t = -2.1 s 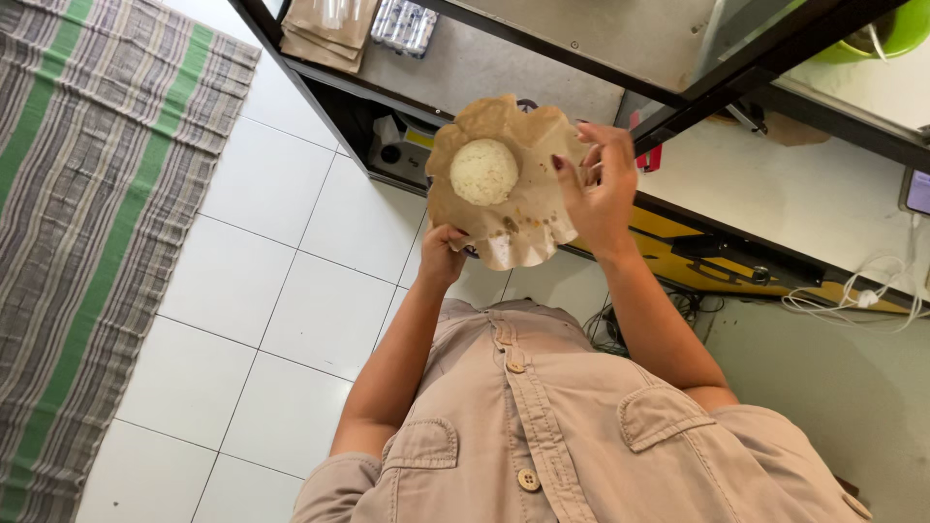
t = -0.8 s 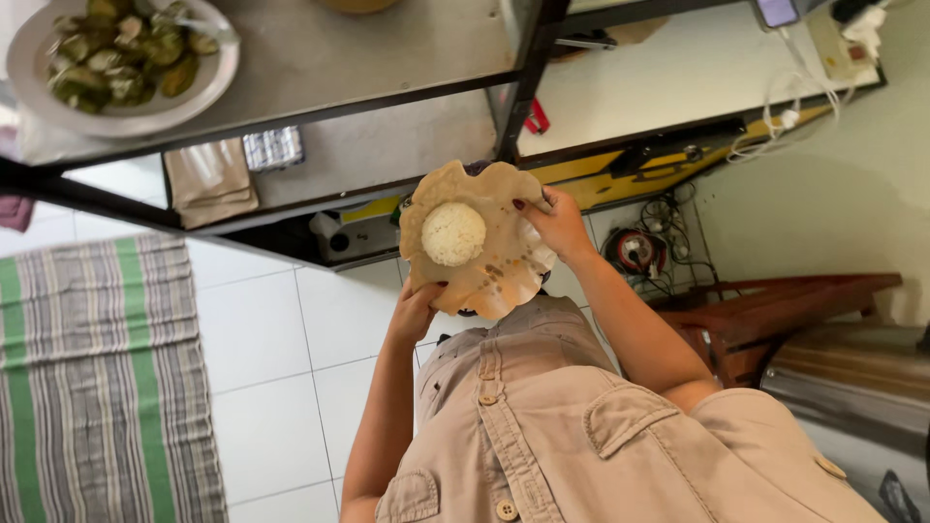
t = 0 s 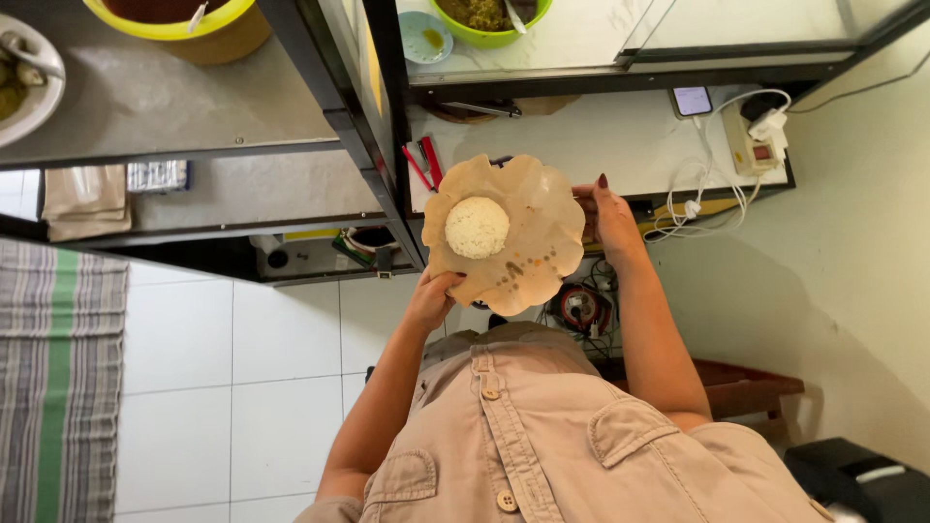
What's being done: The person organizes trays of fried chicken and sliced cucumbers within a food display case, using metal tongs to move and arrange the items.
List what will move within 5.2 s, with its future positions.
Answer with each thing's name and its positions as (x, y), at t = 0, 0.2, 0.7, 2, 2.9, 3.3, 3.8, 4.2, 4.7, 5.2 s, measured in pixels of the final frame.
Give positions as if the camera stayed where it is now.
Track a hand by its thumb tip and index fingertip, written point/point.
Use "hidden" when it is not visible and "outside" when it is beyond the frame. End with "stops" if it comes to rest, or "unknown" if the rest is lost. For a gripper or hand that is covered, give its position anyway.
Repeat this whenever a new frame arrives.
paper-lined basket plate with rice: (503, 235) (494, 231) (446, 251) (505, 186) (527, 101) (528, 94) (525, 101) (529, 99) (544, 99) (550, 100)
metal tongs: (480, 109) (480, 109) (461, 98) (714, 65) outside outside outside outside outside outside
left hand: (457, 275)/(461, 260) (457, 277)/(457, 262) (425, 306)/(422, 291) (453, 242)/(457, 219) (461, 158)/(466, 136) (461, 152)/(466, 136) (457, 157)/(462, 134) (459, 154)/(466, 129) (469, 153)/(476, 132) (474, 154)/(484, 129)
right hand: (601, 181)/(573, 192) (579, 148)/(573, 148) (479, 113)/(487, 85) (762, 131)/(716, 96) outside outside outside outside outside outside

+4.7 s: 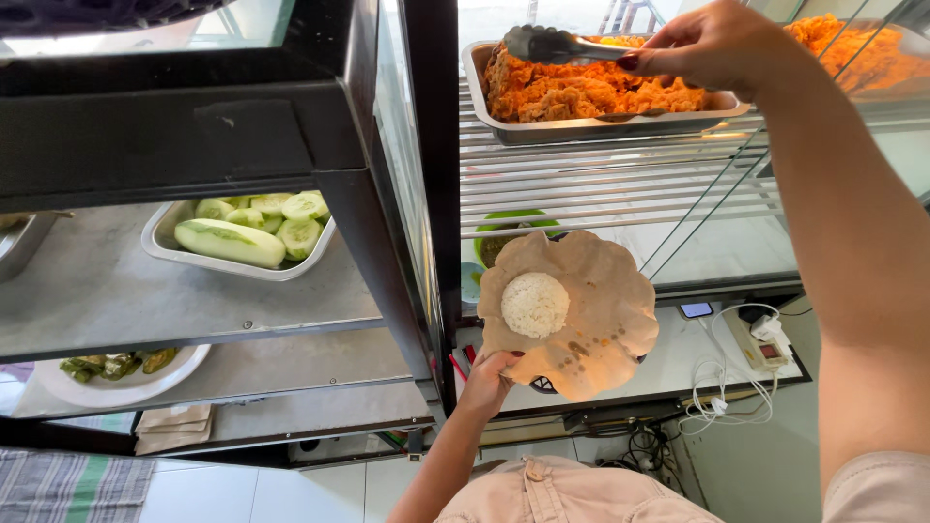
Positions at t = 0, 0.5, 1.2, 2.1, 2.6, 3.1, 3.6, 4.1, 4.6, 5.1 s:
paper-lined basket plate with rice: (567, 314) (572, 314) (563, 313) (571, 314) (573, 316) (585, 321) (655, 392) (612, 349) (630, 347) (630, 347)
metal tongs: (581, 48) (677, 61) (650, 64) (649, 64) (638, 34) (721, 154) (830, 312) (840, 329) (864, 318) (871, 327)
sliding glass door panel: (756, 196) (756, 196) (756, 196) (756, 196) (756, 196) (756, 196) (756, 196) (756, 196) (756, 196) outside
left hand: (510, 357)/(514, 339) (515, 357)/(520, 336) (511, 360)/(515, 340) (518, 358)/(522, 340) (521, 360)/(525, 340) (533, 360)/(536, 342) (602, 405)/(607, 392) (590, 364)/(584, 358) (633, 320)/(618, 284) (761, 212)/(716, 159)
right hand: (633, 70)/(643, 67) (728, 65)/(721, 31) (695, 62)/(680, 32) (696, 61)/(688, 34) (717, 26)/(721, 28) unknown

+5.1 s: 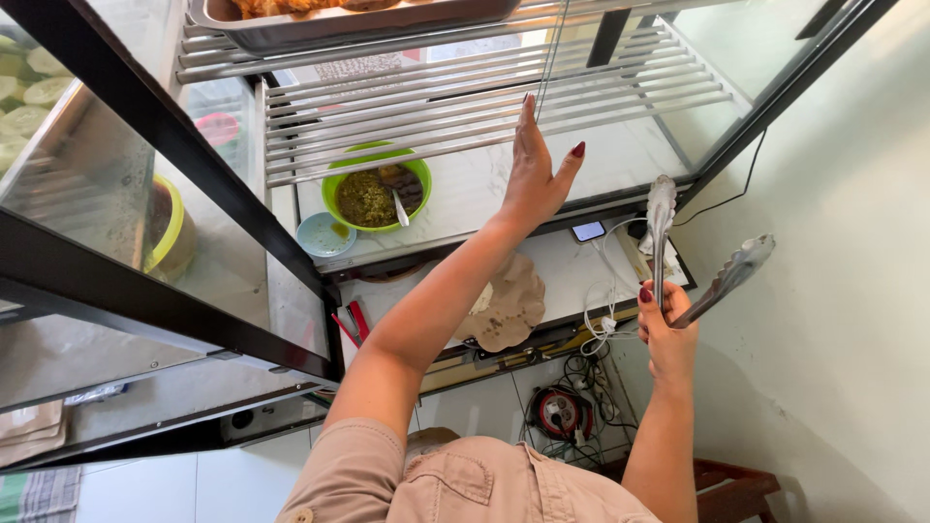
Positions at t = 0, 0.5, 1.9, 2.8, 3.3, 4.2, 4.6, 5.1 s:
metal tongs: (690, 261) (644, 232) (486, 5) (557, 61) (616, 169) outside outside (303, 459)
metal tray of smaller fried chicken pieces: (349, 12) (349, 12) (354, 19) (381, 76) (414, 158) outside outside (209, 455)
sliding glass door panel: (639, 94) (627, 95) (633, 133) (633, 133) (633, 133) hidden hidden hidden
left hand: (579, 152)/(524, 97) (590, 169)/(522, 100) (352, 78)/(295, 62) (310, 128)/(276, 123) (382, 265)/(344, 228) outside outside outside
right hand: (644, 290)/(646, 286) (602, 270)/(608, 267) (426, 12)/(453, 24) (462, 83)/(481, 63) (512, 191)/(536, 175) outside outside (318, 518)/(328, 461)

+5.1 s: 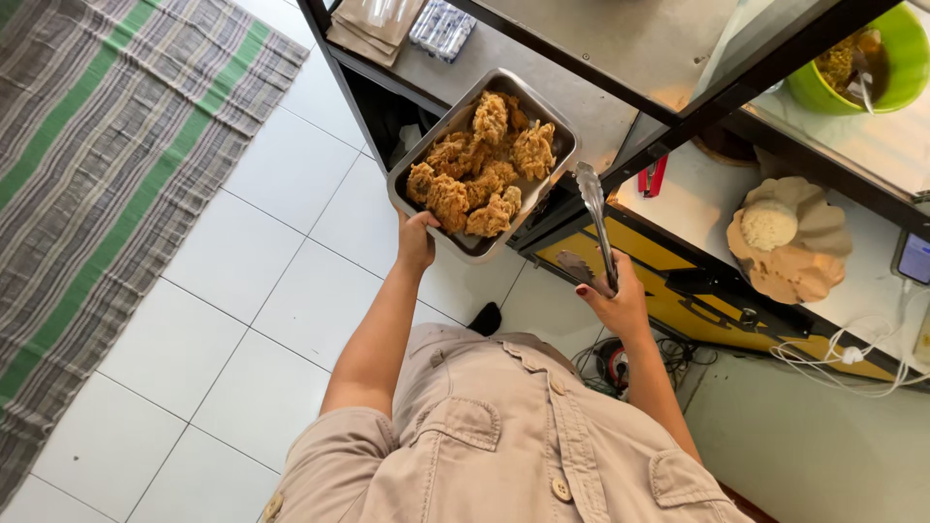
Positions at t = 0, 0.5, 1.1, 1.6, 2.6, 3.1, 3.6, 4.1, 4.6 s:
metal tongs: (593, 232) (574, 209) (523, 132) (511, 142) (507, 86) (532, 93) (547, 111) (539, 106) (543, 133)
metal tray of smaller fried chicken pieces: (482, 163) (509, 125) (518, 120) (508, 111) (483, 113) stops
rounded fried chicken piece: (533, 150) (533, 150) (533, 150) (533, 150) (533, 150) (503, 56) (513, 70) (513, 63) (507, 66)
left hand: (434, 223)/(408, 183) (462, 151)/(461, 144) (443, 123)/(464, 141) (448, 119)/(443, 103) (409, 136)/(404, 114) (412, 139)/(404, 116) stops
right hand: (574, 287)/(602, 252) (566, 252)/(598, 215) (525, 165)/(555, 158) (515, 171)/(542, 167) (505, 116)/(533, 109) (532, 123)/(551, 132) (549, 145)/(580, 138) (539, 140)/(565, 141) (544, 165)/(574, 149)

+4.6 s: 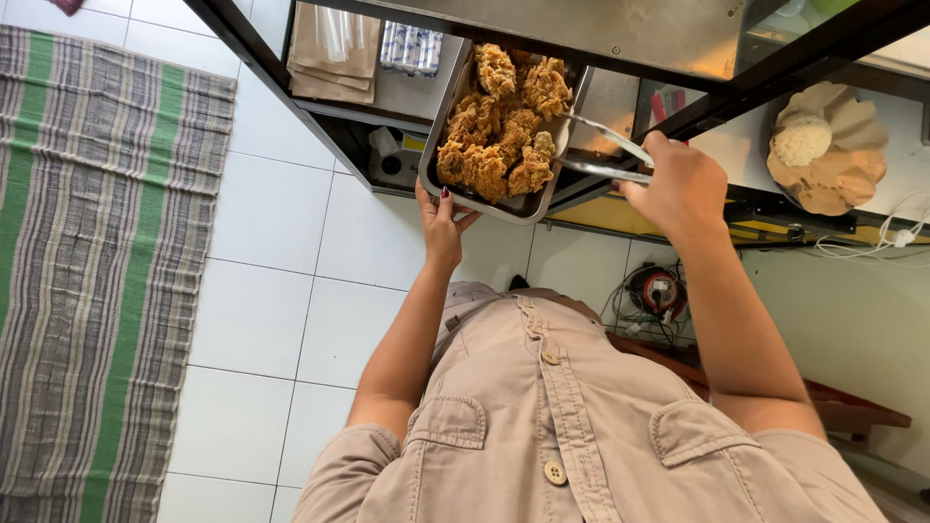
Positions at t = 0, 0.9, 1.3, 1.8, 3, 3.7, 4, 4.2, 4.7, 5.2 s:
metal tongs: (607, 151) (625, 175) (789, 306) outside outside outside outside outside outside (865, 279)
metal tray of smaller fried chicken pieces: (503, 128) (501, 119) (541, 132) stops
metal tray of larger fried chicken pieces: hidden hidden hidden hidden outside outside outside outside outside (674, 354)
left hand: (448, 191)/(430, 169) (446, 171)/(423, 159) (613, 211)/(621, 206) outside outside outside outside outside (813, 300)/(829, 281) (568, 407)/(565, 392)
right hand: (618, 186)/(649, 161) (620, 232)/(661, 212) (775, 339)/(742, 331) outside outside outside outside outside outside (798, 327)/(778, 308)

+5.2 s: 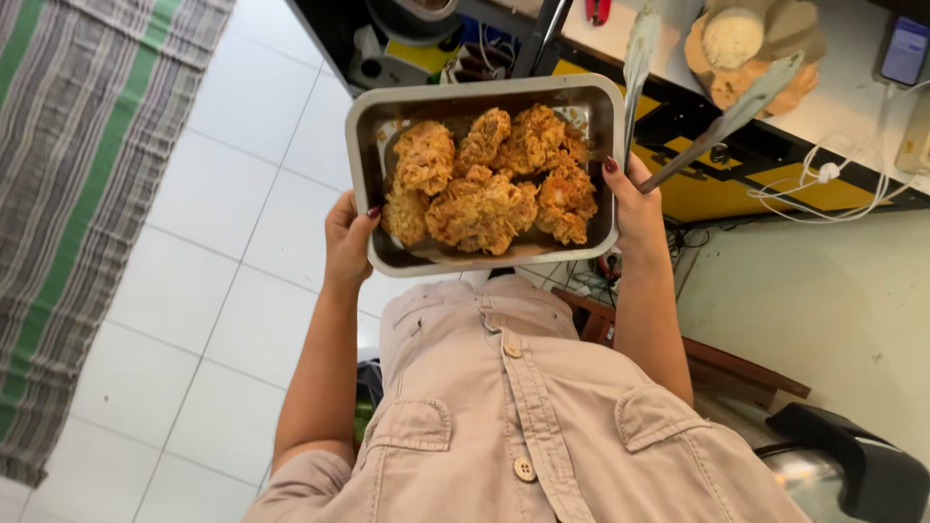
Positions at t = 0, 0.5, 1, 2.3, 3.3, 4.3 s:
metal tongs: (676, 116) (609, 109) (563, 127) (435, 155) (502, 126) (432, 141)
metal tray of larger fried chicken pieces: (487, 177) (451, 181) (401, 162) (403, 155) (412, 147) (398, 135)
large fried chicken piece: (481, 212) (481, 212) (481, 212) (293, 161) (339, 115) (263, 167)
left hand: (375, 209)/(378, 198) (340, 175)/(363, 167) (314, 185)/(321, 171) (316, 163)/(320, 147) (326, 159)/(328, 141) (319, 164)/(311, 139)
right hand: (611, 166)/(604, 155) (552, 168)/(549, 161) (533, 168)/(531, 157) (475, 161)/(469, 126) (547, 134)/(547, 135) (468, 172)/(471, 119)

